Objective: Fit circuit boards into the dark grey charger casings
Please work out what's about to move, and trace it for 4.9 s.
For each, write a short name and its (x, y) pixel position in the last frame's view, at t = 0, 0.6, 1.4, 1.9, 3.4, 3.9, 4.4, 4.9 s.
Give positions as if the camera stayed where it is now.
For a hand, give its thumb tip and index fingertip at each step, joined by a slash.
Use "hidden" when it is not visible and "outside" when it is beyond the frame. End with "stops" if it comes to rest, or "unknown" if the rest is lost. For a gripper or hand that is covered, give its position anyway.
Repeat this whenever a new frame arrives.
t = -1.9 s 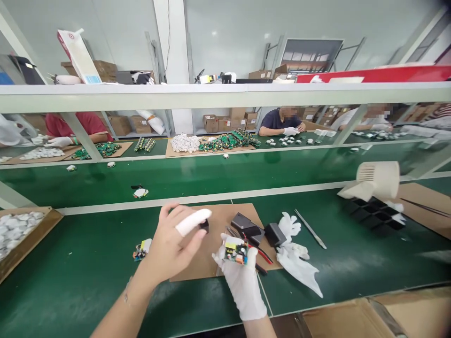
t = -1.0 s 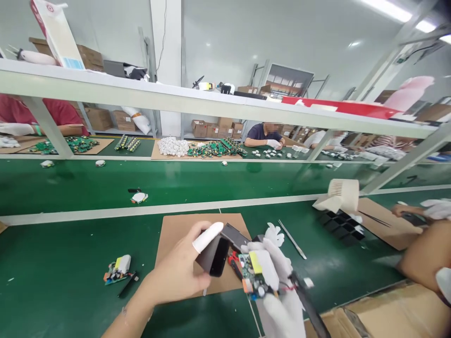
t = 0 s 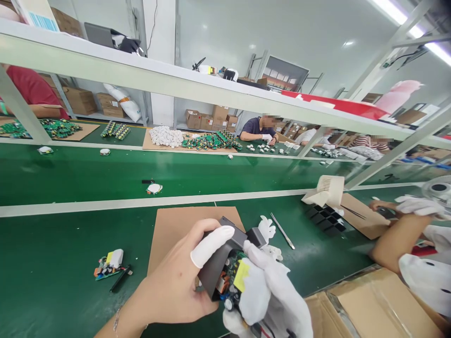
dark grey charger casing: (217, 269) (219, 270) (219, 267) (220, 268) (217, 259) (215, 254) (201, 224) (97, 190)
circuit board with white pad and wired plug: (244, 286) (241, 285) (239, 279) (239, 287) (233, 270) (225, 254) (151, 216) (92, 186)
left hand: (217, 287)/(234, 234) (221, 283)/(236, 235) (225, 281)/(236, 234) (227, 281)/(236, 234) (222, 285)/(234, 232) (224, 274)/(235, 229) (186, 209)/(208, 213) (121, 204)/(102, 180)
right hand: (233, 297)/(253, 263) (235, 294)/(262, 267) (236, 290)/(257, 262) (248, 262)/(240, 250) (229, 288)/(249, 233) (231, 250)/(221, 225) (234, 259)/(221, 245) (219, 276)/(215, 261)

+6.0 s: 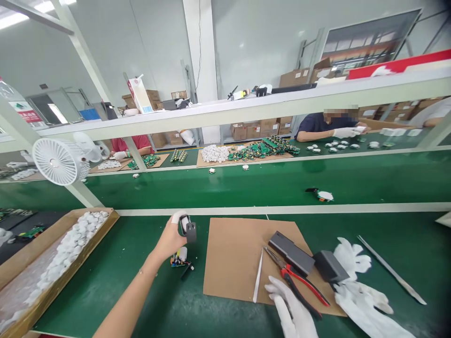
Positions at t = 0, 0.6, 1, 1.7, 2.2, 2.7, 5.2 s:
dark grey charger casing: (186, 226) (227, 241) (238, 245) (256, 278) (256, 273) (257, 277) (214, 192)
circuit board with white pad and wired plug: (185, 224) hidden hidden (262, 277) (265, 278) (267, 278) hidden
left hand: (194, 236)/(188, 216) (210, 223)/(233, 225) (221, 229)/(240, 230) (252, 290)/(263, 256) (245, 278)/(261, 256) (247, 283)/(263, 259) (220, 191)/(217, 188)
right hand: (277, 296)/(270, 281) (267, 299)/(259, 288) (272, 300)/(263, 286) (276, 278)/(264, 268) (279, 275)/(287, 293) (282, 273)/(281, 284) (244, 232)/(239, 236)

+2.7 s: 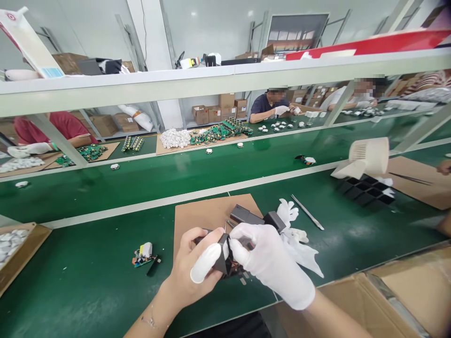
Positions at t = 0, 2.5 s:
dark grey charger casing: (217, 253) (176, 180)
left hand: (209, 260)/(221, 235) (182, 177)/(178, 174)
right hand: (237, 242)/(237, 251) (207, 213)/(204, 217)

